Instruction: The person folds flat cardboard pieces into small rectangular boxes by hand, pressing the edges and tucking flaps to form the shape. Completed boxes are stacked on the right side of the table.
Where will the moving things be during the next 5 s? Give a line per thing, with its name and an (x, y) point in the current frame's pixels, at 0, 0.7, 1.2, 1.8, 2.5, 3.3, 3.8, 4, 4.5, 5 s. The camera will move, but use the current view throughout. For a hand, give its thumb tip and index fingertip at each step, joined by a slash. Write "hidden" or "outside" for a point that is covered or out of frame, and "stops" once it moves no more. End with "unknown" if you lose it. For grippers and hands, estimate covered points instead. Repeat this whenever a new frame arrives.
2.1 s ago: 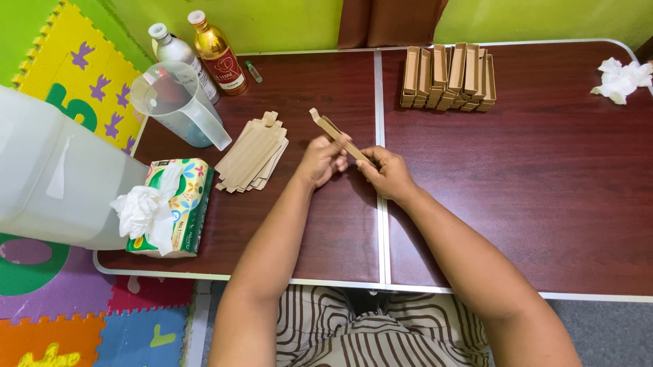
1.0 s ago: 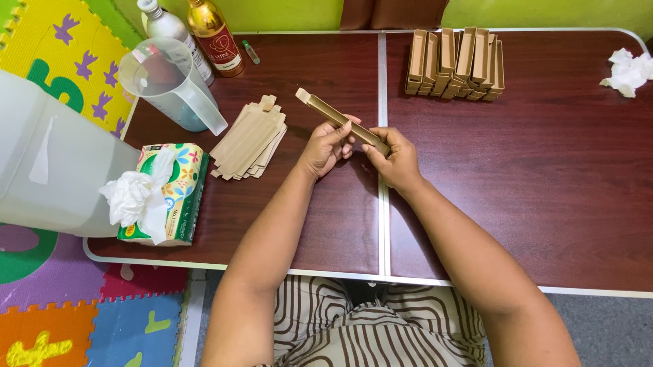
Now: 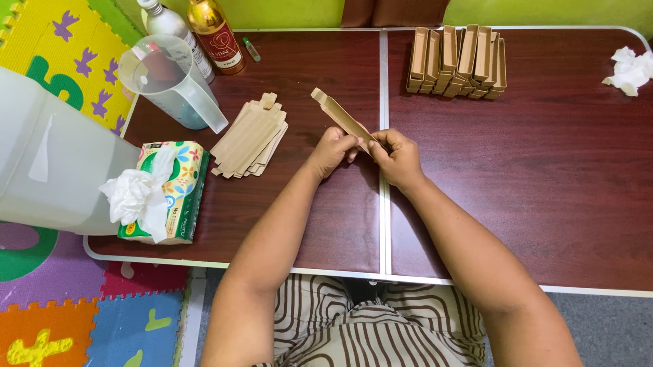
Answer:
left hand: (363, 141)/(364, 142) (368, 144)/(361, 155) (369, 143)/(362, 154) (357, 124)/(355, 126) (352, 127)/(349, 122) (356, 124)/(356, 116) (338, 112)/(337, 109) (339, 112)/(338, 109) (342, 114)/(342, 109) (351, 118)/(351, 112)
right hand: (374, 142)/(370, 137) (373, 140)/(370, 139) (374, 143)/(369, 137) (373, 143)/(368, 135) (366, 149)/(362, 137) (368, 144)/(361, 136) (365, 156)/(365, 132) (364, 154)/(367, 134) (363, 152)/(370, 141) (374, 146)/(377, 138)

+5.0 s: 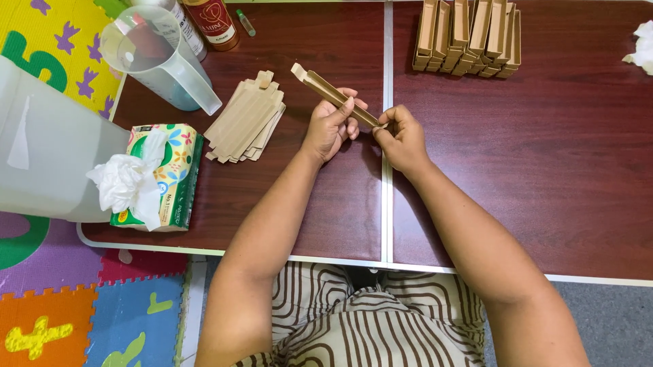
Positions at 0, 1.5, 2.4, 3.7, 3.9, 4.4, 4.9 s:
narrow brown cardboard box: (341, 99) (336, 100) (340, 100) (351, 101) (352, 100) (363, 105) (378, 119)
left hand: (353, 98)/(353, 92) (354, 105)/(354, 96) (351, 111)/(358, 102) (351, 101)/(359, 97) (347, 94)/(356, 94) (361, 101)/(357, 77) (379, 112)/(381, 84)
right hand: (378, 129)/(381, 120) (369, 130)/(375, 122) (358, 138)/(359, 133) (356, 150)/(363, 145) (353, 153)/(360, 148) (366, 132)/(373, 110) (391, 110)/(397, 87)

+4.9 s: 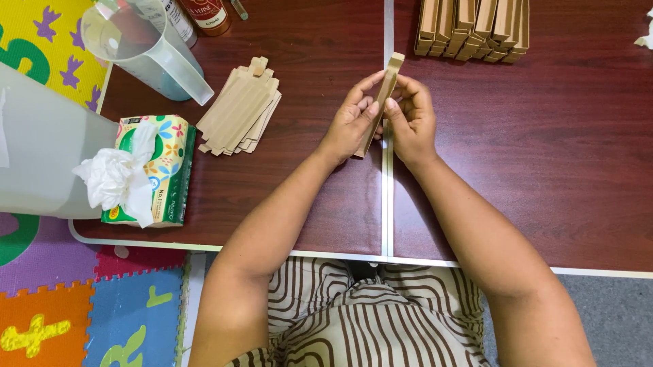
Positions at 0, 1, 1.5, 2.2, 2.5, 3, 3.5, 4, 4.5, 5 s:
narrow brown cardboard box: (377, 108) (380, 129) (380, 130) (378, 135) (378, 135) (374, 137) (371, 136) (378, 134) (373, 133) (370, 133)
left hand: (378, 101)/(381, 71) (387, 119)/(392, 85) (388, 121)/(392, 85) (389, 121)/(386, 91) (388, 120)/(387, 95) (386, 117)/(388, 98) (383, 113)/(387, 96) (385, 110)/(392, 95) (386, 111)/(389, 99) (385, 110)/(387, 99)
right hand: (390, 98)/(397, 74) (391, 100)/(400, 92) (389, 100)/(414, 74) (389, 101)/(391, 90) (392, 103)/(392, 93) (392, 102)/(394, 95) (393, 102)/(393, 98) (405, 103)/(403, 102) (401, 95)/(395, 94) (392, 100)/(389, 93)

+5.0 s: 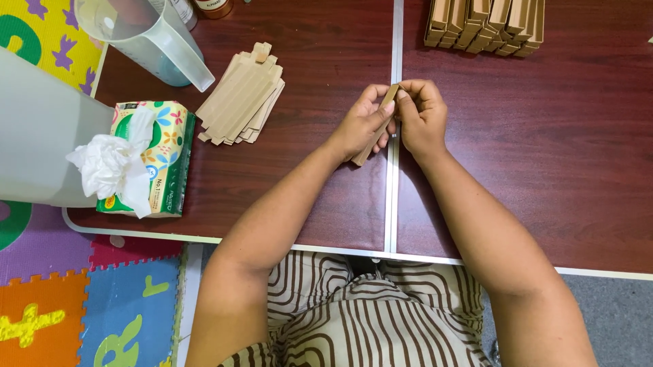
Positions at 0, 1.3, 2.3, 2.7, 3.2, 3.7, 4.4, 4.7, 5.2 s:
narrow brown cardboard box: (377, 126) (376, 128) (368, 128) (364, 128) (387, 107) (390, 108) (389, 108) (392, 102) (395, 98)
left hand: (393, 103)/(395, 92) (389, 103)/(396, 97) (381, 105)/(392, 89) (380, 107)/(391, 95) (387, 120)/(396, 101) (388, 121)/(398, 102) (387, 123)/(397, 100) (388, 123)/(395, 94) (398, 121)/(401, 80)
right hand: (401, 93)/(397, 86) (403, 100)/(401, 88) (393, 99)/(393, 84) (391, 98)/(389, 87) (417, 79)/(413, 73) (422, 76)/(415, 75) (423, 75)/(416, 76) (450, 66)/(417, 67) (429, 73)/(401, 73)

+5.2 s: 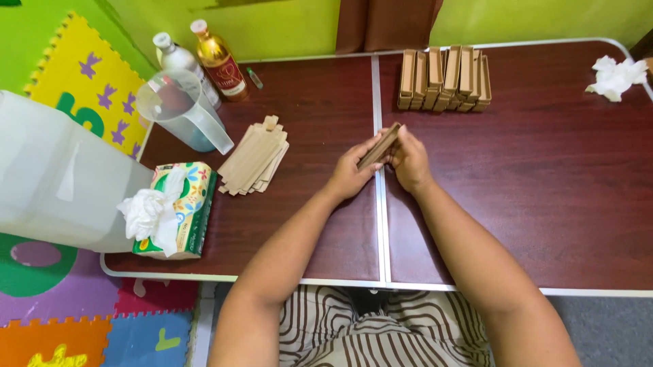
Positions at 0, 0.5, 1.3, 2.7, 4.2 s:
narrow brown cardboard box: (379, 147) (376, 145) (388, 135) (363, 142) (364, 133)
left hand: (383, 164)/(380, 133) (375, 166)/(379, 134) (372, 153)/(376, 139) (324, 122)/(354, 137) (332, 129)/(340, 125)
right hand: (403, 126)/(382, 129) (366, 146)/(365, 147) (386, 130)/(389, 131) (371, 144)/(382, 130) (396, 128)/(395, 118)

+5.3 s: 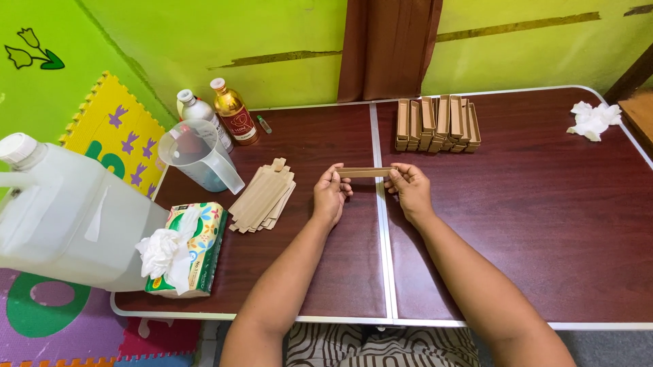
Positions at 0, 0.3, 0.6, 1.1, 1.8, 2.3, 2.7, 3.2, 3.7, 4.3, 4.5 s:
narrow brown cardboard box: (364, 172) (363, 174) (367, 172) (366, 172) (361, 177) (360, 182) (354, 180) stops
left hand: (334, 172)/(340, 163) (331, 172)/(338, 164) (336, 173)/(342, 164) (335, 173)/(339, 164) (333, 173)/(339, 167) (330, 167)/(339, 167) (335, 168)/(342, 169) (351, 174)/(358, 174) (355, 177)/(360, 177) (333, 167)/(338, 167) (344, 171)/(349, 172)
right hand: (393, 169)/(393, 162) (387, 173)/(389, 163) (389, 172)/(392, 161) (390, 171)/(390, 166) (389, 176)/(388, 169) (374, 191)/(373, 179) (373, 194)/(372, 177) (371, 193)/(372, 177) (371, 193)/(373, 176) (368, 194)/(369, 179) (368, 194)/(369, 180)

